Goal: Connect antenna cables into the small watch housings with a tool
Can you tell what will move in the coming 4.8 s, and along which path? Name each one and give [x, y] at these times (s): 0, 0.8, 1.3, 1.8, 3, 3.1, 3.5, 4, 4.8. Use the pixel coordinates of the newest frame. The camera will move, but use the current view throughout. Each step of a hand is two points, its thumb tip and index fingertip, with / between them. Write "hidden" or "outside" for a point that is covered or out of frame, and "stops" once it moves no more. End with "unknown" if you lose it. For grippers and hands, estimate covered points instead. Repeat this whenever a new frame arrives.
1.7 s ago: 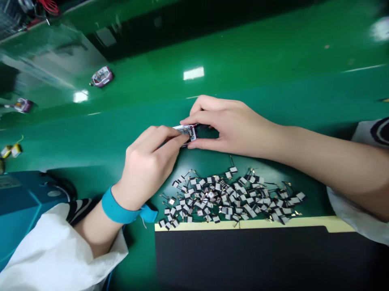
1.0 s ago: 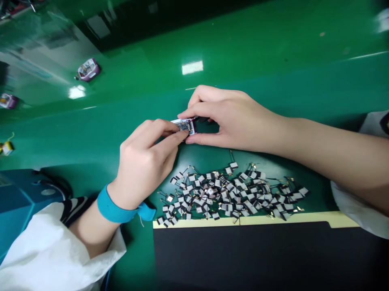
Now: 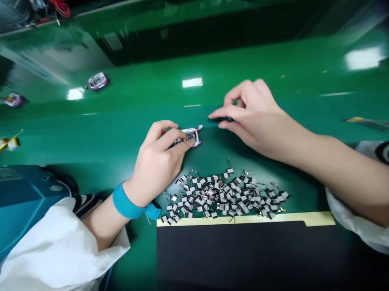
purple watch housing: [188, 137] hidden [171, 160] [169, 149] hidden hidden hidden hidden hidden
black pressing tool: [222, 120] [199, 130] [200, 135] [209, 114] hidden hidden hidden hidden hidden
left hand: [190, 145]/[196, 142] [186, 145]/[193, 145] [184, 146]/[192, 145] [186, 149]/[188, 132] [197, 158]/[188, 124] [198, 160]/[189, 124] [198, 158]/[186, 125] [199, 158]/[182, 124] [200, 161]/[187, 129]
right hand: [217, 123]/[210, 119] [195, 135]/[200, 138] [193, 135]/[205, 142] [203, 121]/[208, 125] [202, 138]/[202, 142] [197, 142]/[199, 143] [197, 141]/[188, 138] [193, 134]/[190, 136] [192, 140]/[202, 146]

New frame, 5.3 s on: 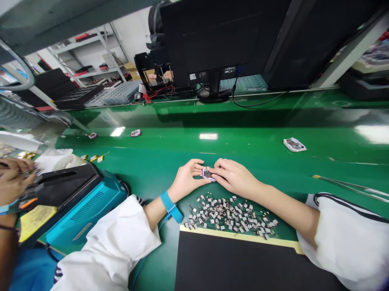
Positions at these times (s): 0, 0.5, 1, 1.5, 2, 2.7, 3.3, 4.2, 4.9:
purple watch housing: [208, 174] [209, 176] [210, 174] [176, 139] [171, 142] stops
white watch housing: [294, 145] [294, 145] [294, 145] [281, 144] [250, 153] [215, 182] [209, 179] [216, 178] [219, 178]
left hand: [212, 183]/[205, 164] [213, 184]/[205, 165] [212, 179]/[205, 161] [189, 153]/[193, 146] [203, 196]/[208, 197] [195, 180]/[199, 178] [201, 183]/[207, 181] [211, 183]/[214, 181] [214, 183]/[215, 182]
right hand: [213, 176]/[208, 171] [208, 170]/[210, 171] [209, 168]/[205, 168] [271, 146]/[280, 138] [246, 159]/[246, 145] [213, 181]/[221, 182] [209, 182]/[213, 179] [216, 187]/[211, 174] [217, 187]/[211, 174]

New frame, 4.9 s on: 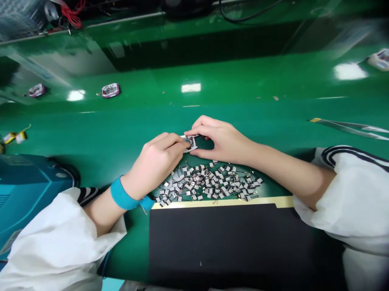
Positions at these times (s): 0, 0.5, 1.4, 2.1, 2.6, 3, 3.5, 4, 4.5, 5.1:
white watch housing: [189, 143] [189, 144] [193, 147] [193, 147] [193, 146] [190, 146] [184, 146] [182, 147] stops
black pressing tool: [204, 137] [202, 137] [203, 137] [203, 136] [203, 137] [202, 136] [208, 128] [198, 138] [194, 144] [196, 141]
right hand: [191, 153]/[184, 136] [191, 153]/[185, 137] [192, 153]/[187, 138] [193, 152]/[186, 138] [193, 152]/[187, 138] [192, 153]/[186, 138] [206, 131]/[195, 131] [193, 143]/[202, 142] [190, 146]/[201, 152] [190, 146]/[203, 150]

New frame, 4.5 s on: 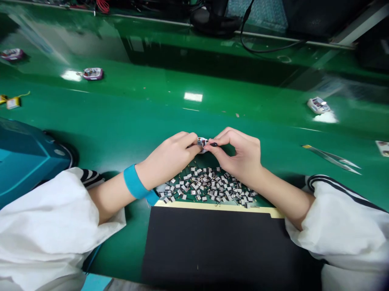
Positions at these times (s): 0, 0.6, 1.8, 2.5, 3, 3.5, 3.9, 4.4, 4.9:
black pressing tool: [212, 145] [214, 143] [231, 133] [231, 133] [222, 138] [218, 140] [213, 143] [212, 139] [218, 134]
left hand: [199, 152]/[195, 153] [199, 150]/[196, 151] [200, 150]/[202, 149] [199, 151]/[203, 149] [200, 150]/[199, 150] [201, 150]/[197, 149] [201, 149]/[195, 150] [200, 148]/[198, 149] [202, 149]/[200, 150]
right hand: [208, 146]/[217, 153] [206, 146]/[219, 152] [222, 133]/[239, 138] [223, 133]/[238, 138] [210, 145]/[228, 144] [206, 147]/[225, 147] [205, 146]/[220, 150] [201, 143]/[221, 147] [209, 134]/[227, 137]

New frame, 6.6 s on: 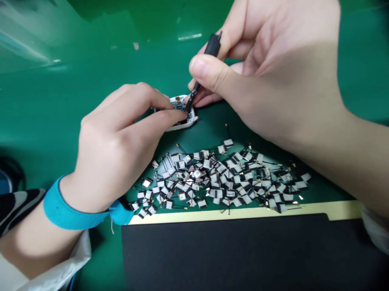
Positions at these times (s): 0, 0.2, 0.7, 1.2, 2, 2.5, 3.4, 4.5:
black pressing tool: [205, 63] [206, 63] [208, 73] [197, 97] [188, 102] [184, 102] [211, 57] hidden
left hand: [177, 121]/[185, 117] [176, 121]/[186, 117] [175, 123]/[182, 117] [177, 114]/[168, 122] [175, 116]/[174, 123] [169, 121]/[174, 124] [171, 119]/[181, 122] [173, 117]/[183, 121]
right hand: [186, 61]/[226, 63] [186, 64]/[230, 66] [191, 81]/[229, 80] [187, 94]/[199, 110] [173, 107]/[202, 117] [165, 112]/[212, 110] unknown

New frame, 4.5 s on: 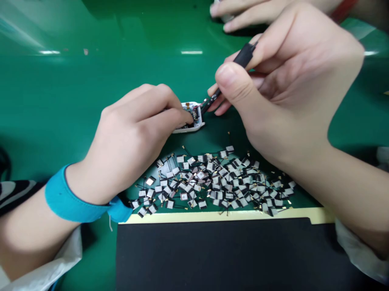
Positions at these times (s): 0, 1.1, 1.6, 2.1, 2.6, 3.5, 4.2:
black pressing tool: [232, 72] [210, 97] [221, 94] [229, 81] [228, 83] [209, 103] [225, 86]
right hand: [218, 67]/[273, 78] [196, 102]/[225, 115] [201, 100]/[235, 112] [211, 86]/[254, 95] [204, 93]/[250, 101] [188, 118]/[227, 118] [205, 94]/[247, 102]

